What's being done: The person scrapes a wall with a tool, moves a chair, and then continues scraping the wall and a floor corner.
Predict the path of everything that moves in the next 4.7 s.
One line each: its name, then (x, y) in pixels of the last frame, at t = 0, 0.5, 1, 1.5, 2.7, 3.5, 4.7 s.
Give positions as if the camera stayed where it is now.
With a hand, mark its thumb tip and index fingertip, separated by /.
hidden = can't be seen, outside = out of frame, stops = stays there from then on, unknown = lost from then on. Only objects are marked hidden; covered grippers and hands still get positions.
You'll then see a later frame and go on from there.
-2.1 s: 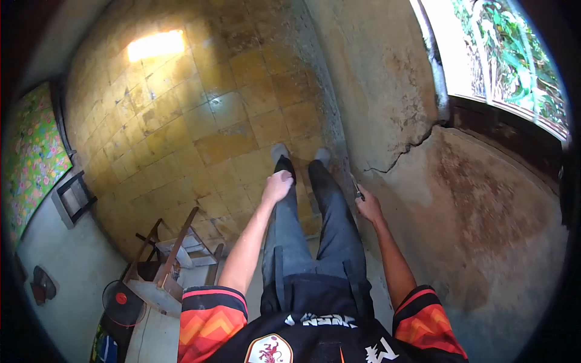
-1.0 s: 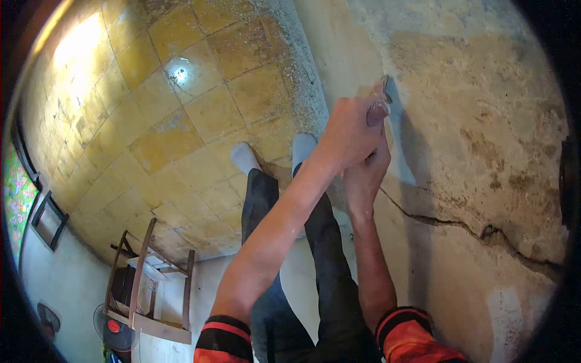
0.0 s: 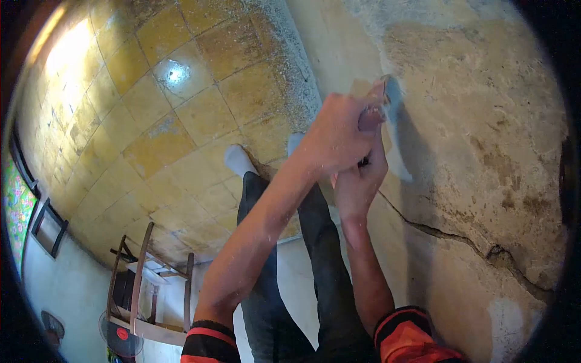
scraper with reddish-brown wooden handle: (370, 119) (379, 123) (379, 128) (371, 116) (369, 123) (376, 121) (370, 88)
metal scraper with black patterned handle: (364, 161) (370, 168) (373, 173) (362, 161) (385, 80) (386, 80) (364, 139)
left hand: (371, 123)/(372, 115) (375, 130)/(377, 124) (382, 124)/(378, 121) (367, 119)/(371, 113) (359, 128)/(374, 107) (374, 117)/(378, 108) (368, 93)/(366, 87)
right hand: (346, 137)/(367, 118) (352, 144)/(373, 124) (350, 137)/(371, 117) (341, 132)/(359, 115) (326, 127)/(341, 121) (344, 127)/(354, 113) (334, 105)/(348, 95)

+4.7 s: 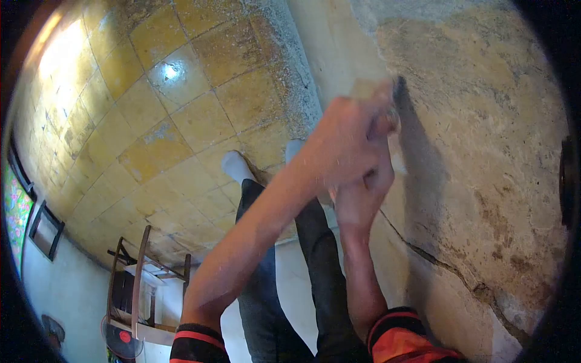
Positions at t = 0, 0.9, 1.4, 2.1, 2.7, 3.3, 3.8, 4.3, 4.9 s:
scraper with reddish-brown wooden handle: (381, 125) (370, 156) (369, 135) (376, 146) (373, 128) (359, 121) (363, 119) (374, 122) (372, 105)
metal scraper with black patterned handle: (370, 176) (374, 187) (376, 182) (385, 178) (380, 170) (361, 166) (359, 167) (337, 191) (365, 155)
left hand: (379, 131)/(378, 123) (370, 156)/(374, 140) (381, 133)/(379, 104) (392, 153)/(385, 145) (393, 134)/(374, 145) (374, 135)/(352, 144) (379, 132)/(354, 141) (384, 135)/(361, 139) (382, 120)/(361, 125)
right hand: (344, 142)/(356, 126) (356, 181)/(375, 154) (365, 174)/(384, 142) (380, 172)/(385, 144) (370, 166)/(384, 139) (348, 166)/(367, 139) (345, 159)/(370, 133) (355, 161)/(378, 133) (353, 155)/(374, 127)

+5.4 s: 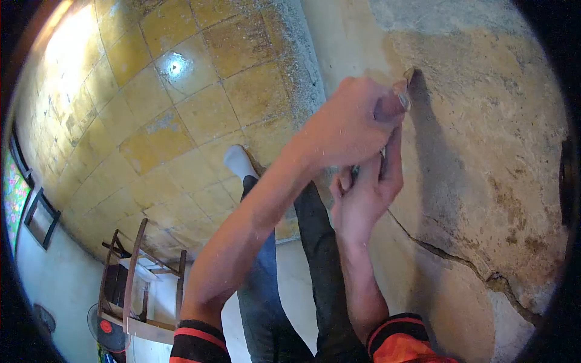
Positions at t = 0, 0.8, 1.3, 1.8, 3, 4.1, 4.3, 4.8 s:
scraper with reddish-brown wooden handle: (389, 106) (398, 116) (400, 122) (399, 121) (332, 200) (384, 204) (379, 189) (387, 211)
metal scraper with black patterned handle: (381, 154) (360, 182) (362, 189) (355, 184) (365, 222) (380, 243) (377, 229) (386, 246)
left hand: (401, 116)/(381, 116) (403, 128)/(383, 128) (411, 128)/(389, 129) (403, 131)/(384, 128) (340, 205)/(340, 196) (390, 211)/(379, 211) (388, 196)/(378, 194) (390, 217)/(385, 212)
right hand: (370, 144)/(388, 118) (379, 151)/(396, 126) (377, 156)/(398, 129) (370, 150)/(393, 122) (358, 233)/(366, 213) (369, 239)/(379, 219) (367, 225)/(378, 205) (374, 243)/(380, 226)

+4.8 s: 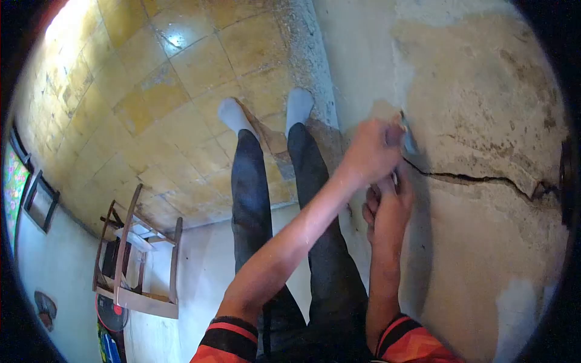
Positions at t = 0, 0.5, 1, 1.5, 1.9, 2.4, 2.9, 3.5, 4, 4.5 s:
scraper with reddish-brown wooden handle: (393, 135) (389, 125) (385, 110) (392, 126) (237, 54) (195, 271) hidden hidden hidden hidden
metal scraper with black patterned handle: (394, 177) (388, 165) (383, 155) (391, 167) (324, 121) (369, 216) (378, 274) hidden hidden hidden
left hand: (396, 141)/(390, 138) (395, 123)/(387, 124) (389, 120)/(384, 120) (395, 123)/(391, 120) (251, 54)/(249, 56) (199, 271)/(202, 274) (128, 302)/(145, 305) unknown
right hand: (380, 169)/(386, 155) (376, 150)/(384, 137) (373, 145)/(374, 138) (376, 147)/(380, 137) (322, 135)/(333, 112) (365, 222)/(368, 215) (379, 288)/(379, 266) (250, 251)/(253, 240) unknown

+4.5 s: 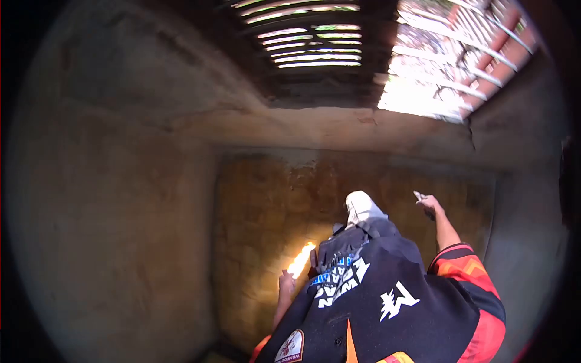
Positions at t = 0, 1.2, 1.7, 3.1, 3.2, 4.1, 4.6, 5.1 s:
scraper with reddish-brown wooden handle: hidden (328, 133) (341, 161) (342, 158) (342, 159) (340, 159) stops
metal scraper with black patterned handle: (419, 197) (306, 240) (337, 210) (360, 155) (359, 155) (354, 155) stops
left hand: (290, 270)/(293, 276) (326, 138)/(323, 136) (342, 166)/(342, 165) (343, 161)/(339, 162) (343, 162)/(341, 161) (340, 163)/(338, 161) stops
right hand: (418, 202)/(420, 205) (304, 234)/(304, 236) (333, 206)/(332, 206) (357, 156)/(360, 154) (356, 156)/(357, 153) (352, 156)/(356, 153) (350, 156)/(354, 153) (348, 157)/(351, 155)

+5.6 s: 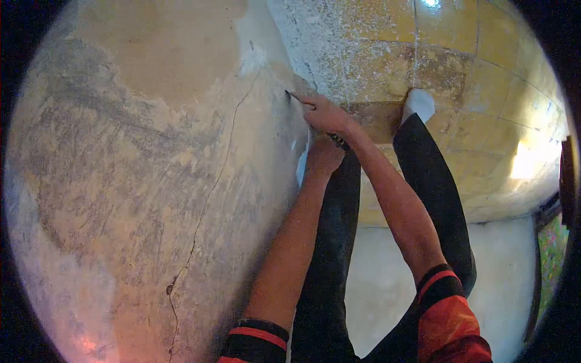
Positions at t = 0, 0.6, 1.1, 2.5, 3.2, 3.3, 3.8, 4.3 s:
metal scraper with black patterned handle: (303, 102) (297, 101) (300, 91) (295, 94) (295, 91) (290, 93) (298, 96) (297, 88)
left hand: (339, 140)/(329, 137) (330, 130)/(325, 127) (335, 130)/(325, 123) (332, 132)/(323, 130) (351, 128)/(341, 114) (341, 129)/(338, 119) (343, 129)/(335, 114) (344, 129)/(336, 121)

